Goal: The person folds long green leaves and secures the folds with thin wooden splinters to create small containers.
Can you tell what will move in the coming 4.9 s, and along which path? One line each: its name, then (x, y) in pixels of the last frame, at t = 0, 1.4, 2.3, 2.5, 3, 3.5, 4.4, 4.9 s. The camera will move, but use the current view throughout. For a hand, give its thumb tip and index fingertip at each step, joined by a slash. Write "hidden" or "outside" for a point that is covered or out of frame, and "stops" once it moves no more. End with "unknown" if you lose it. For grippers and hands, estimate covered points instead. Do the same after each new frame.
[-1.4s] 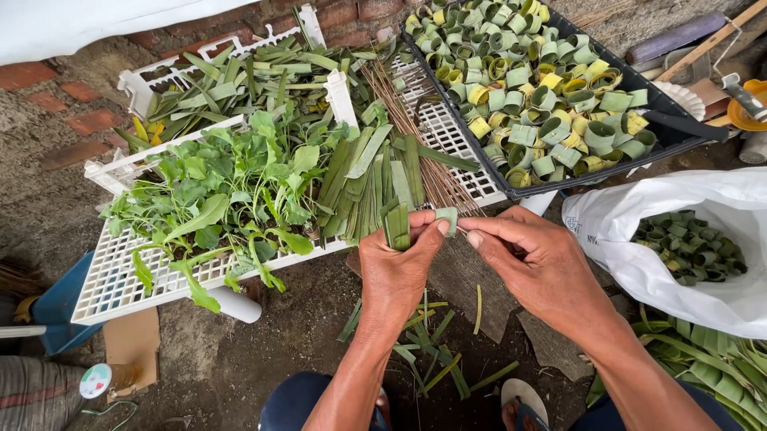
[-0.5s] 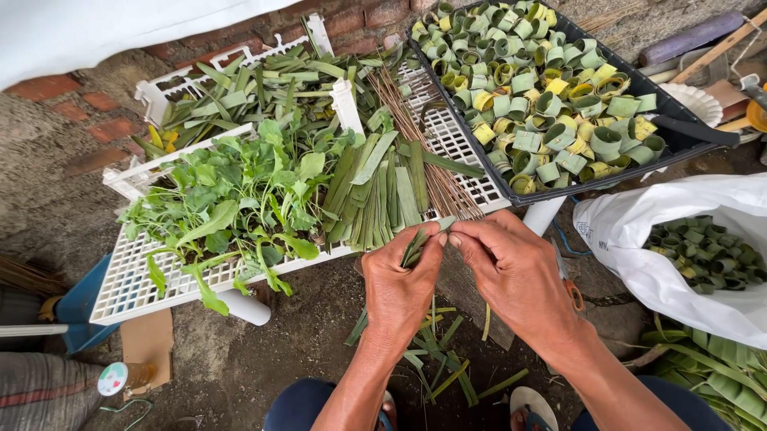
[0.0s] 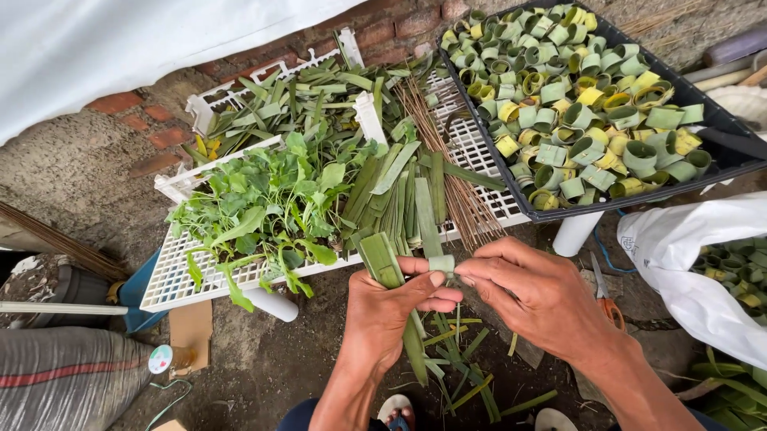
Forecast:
small rolled green leaf ring: (441, 265) (493, 246) (580, 163) hidden hidden hidden hidden hidden
bunch of green leaf strips: (389, 278) (460, 257) (419, 241) (439, 252) (443, 236) (449, 232) (427, 222) (434, 239)
narrow green leaf strip: hidden hidden hidden hidden hidden (454, 233) (484, 218) (482, 240)
left hand: (443, 277)/(443, 267) (491, 257)/(489, 282) (439, 218)/(453, 212) (445, 242)/(446, 215) (443, 230)/(451, 207) (463, 239)/(467, 239) (443, 238)/(453, 222) (476, 251)/(474, 256)
right hand: (475, 289)/(457, 265) (512, 263)/(506, 258) (592, 185)/(593, 168) (641, 188)/(684, 156) (491, 335)/(478, 334) (514, 272)/(511, 284) (503, 267)/(496, 263) (500, 270)/(492, 255)

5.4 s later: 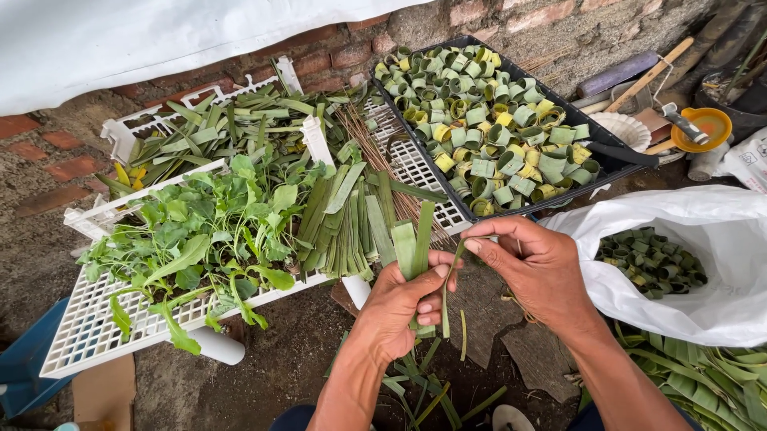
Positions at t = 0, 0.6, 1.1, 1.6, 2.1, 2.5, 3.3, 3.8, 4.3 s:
bunch of green leaf strips: (413, 256) (406, 251) (431, 259) (408, 257) (409, 258) (402, 260) (387, 253) (406, 256) (405, 257)
narrow green leaf strip: (449, 285) (458, 255) (450, 271) (451, 269) (447, 270) (443, 270) (429, 256) (435, 249) (438, 248)
left hand: (450, 271)/(461, 266) (443, 263)/(448, 266) (434, 273)/(442, 247) (430, 268)/(445, 257) (452, 275)/(446, 273) (449, 274)/(442, 268) (432, 262)/(424, 249) (436, 258)/(431, 248) (436, 258)/(436, 250)
right hand: (471, 249)/(468, 233) (469, 255)/(464, 233) (453, 265)/(449, 247) (459, 268)/(451, 260) (458, 261)/(448, 254) (451, 266)/(442, 257) (455, 275)/(440, 253) (454, 275)/(439, 259) (453, 266)/(438, 257)

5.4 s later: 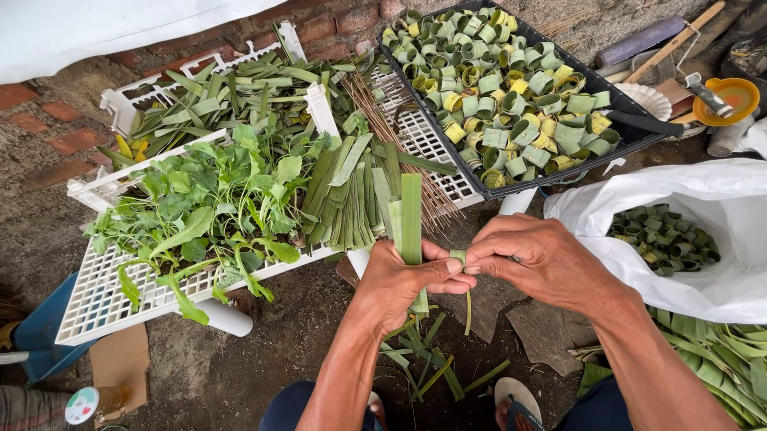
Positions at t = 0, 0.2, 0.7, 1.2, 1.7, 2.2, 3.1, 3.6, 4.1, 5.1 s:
bunch of green leaf strips: (410, 236) (400, 230) (426, 225) (397, 221) (422, 235) (416, 224) (410, 221) (426, 227) (433, 231) (410, 225)
narrow green leaf strip: (458, 259) (455, 244) (445, 220) (450, 220) hidden hidden hidden hidden hidden hidden
green leaf strip: hidden hidden hidden hidden hidden (454, 223) (461, 234) (466, 235) (461, 250) (469, 222)
thin wooden splinter: hidden hidden hidden hidden hidden (527, 211) (518, 230) (519, 229) hidden hidden
left hand: (463, 269)/(461, 264) (457, 254)/(458, 249) (444, 243)/(447, 236) (449, 234)/(450, 231) (423, 228)/(442, 212) (424, 222)/(445, 224) (443, 232)/(439, 204) (453, 233)/(456, 200) (457, 241)/(466, 228) (449, 234)/(456, 229)
right hand: (472, 261)/(463, 266) (471, 249)/(458, 253) (468, 234)/(454, 230) (463, 235)/(457, 230) (568, 147)/(590, 122) (477, 205)/(479, 183) (467, 231)/(468, 214) (470, 231)/(472, 211) (474, 231)/(470, 199) (470, 211)/(471, 198)

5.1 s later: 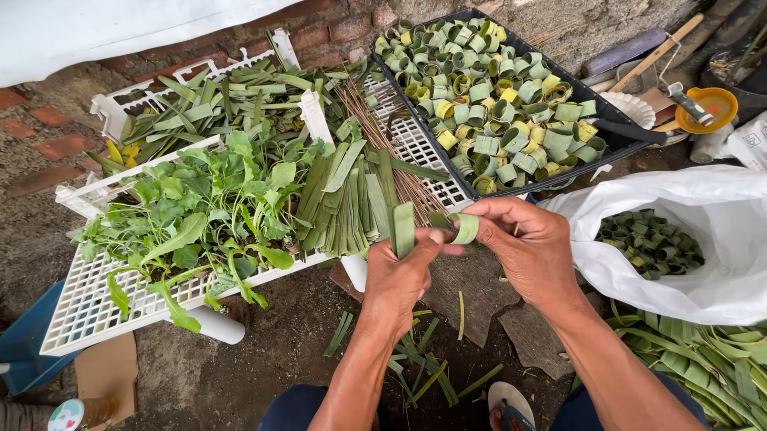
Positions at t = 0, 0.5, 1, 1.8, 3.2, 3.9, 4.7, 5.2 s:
bunch of green leaf strips: (404, 231) (419, 240) (415, 242) (403, 241) (414, 242) (400, 255) (405, 257) (402, 233)
green leaf strip: (463, 227) (452, 239) (457, 242) (448, 244) (440, 225) (448, 243) (450, 252) (440, 230)
left hand: (442, 239)/(449, 235) (437, 246)/(415, 191) (436, 242)/(451, 225) (455, 248)/(449, 248) (435, 239)/(439, 228) (453, 252)/(449, 243) (453, 261)/(454, 256) (439, 242)/(447, 235)
right hand: (463, 217)/(464, 204) (458, 239)/(460, 229) (463, 246)/(464, 231) (455, 241)/(457, 233) (463, 249)/(442, 229) (478, 247)/(455, 241) (465, 260)/(453, 258) (464, 239)/(448, 234)

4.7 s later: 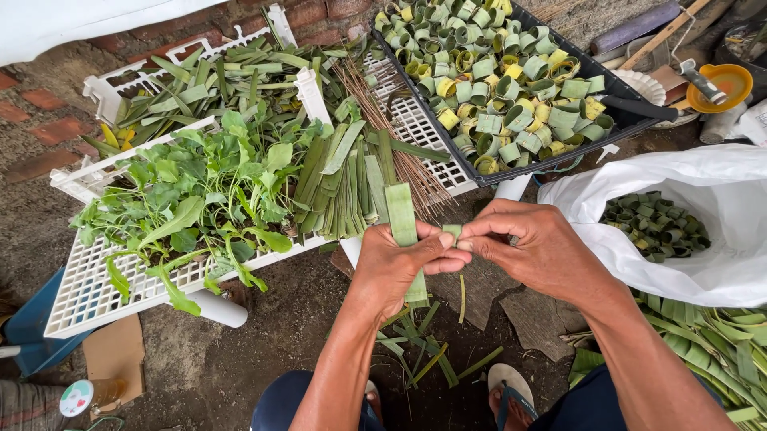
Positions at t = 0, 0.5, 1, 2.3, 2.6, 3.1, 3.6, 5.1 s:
bunch of green leaf strips: (405, 239) (402, 215) (420, 147) (426, 219) (421, 215) (417, 213) (423, 220) (417, 220)
green leaf strip: (452, 233) (442, 211) hidden hidden hidden hidden hidden hidden
thin wooden splinter: hidden hidden hidden (461, 210) (466, 205) (462, 194) (462, 208) (460, 194)
left hand: (454, 243)/(456, 238) (440, 224)/(449, 217) (452, 148)/(449, 135) (446, 221)/(450, 211) (455, 222)/(453, 223) (454, 215)/(451, 222) (459, 219)/(454, 227) (450, 225)/(452, 227)
right hand: (467, 242)/(455, 240) (466, 221)/(450, 216) (530, 144)/(524, 138) (480, 181)/(477, 181) (476, 180)/(473, 181) (488, 175)/(464, 171) (475, 189)/(470, 178) (472, 194)/(481, 149)

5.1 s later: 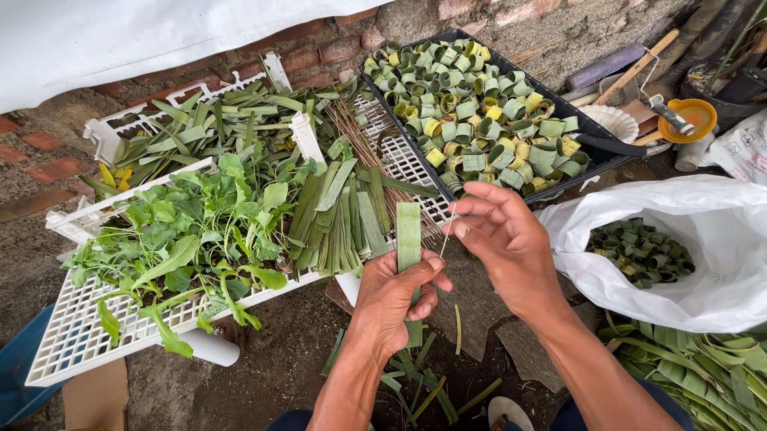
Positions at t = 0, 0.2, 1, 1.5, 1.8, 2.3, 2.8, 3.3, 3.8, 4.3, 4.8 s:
bunch of green leaf strips: (409, 256) (407, 257) (402, 266) (413, 255) (410, 249) (403, 256) (397, 248) (392, 251) (384, 250) (383, 250) (399, 259)
wide pale green leaf strip: (409, 244) (407, 245) (428, 257) (445, 272) (453, 247) (438, 251) (435, 261) (433, 259) (428, 258) (425, 249) (431, 246)
thin wooden splinter: (448, 231) (439, 243) (482, 228) hidden hidden hidden hidden hidden hidden hidden (436, 253)
left hand: (440, 260)/(442, 262) (439, 261)/(441, 262) (430, 254)/(435, 259) (447, 267)/(442, 274) (439, 253)/(446, 258) (427, 259)/(422, 214) (425, 245)/(431, 246) (432, 257)/(429, 261) (430, 260)/(423, 254) (428, 251)/(422, 239) (428, 256)/(427, 242)
right hand: (460, 231)/(466, 189) (463, 238)/(444, 219) (460, 231)/(458, 205) (470, 230)/(461, 221) (462, 229)/(455, 217) (444, 252)/(447, 229) (444, 254)/(440, 248) (445, 253)/(442, 251) (462, 263)/(446, 235) (452, 268)/(442, 251) (454, 269)/(442, 250)

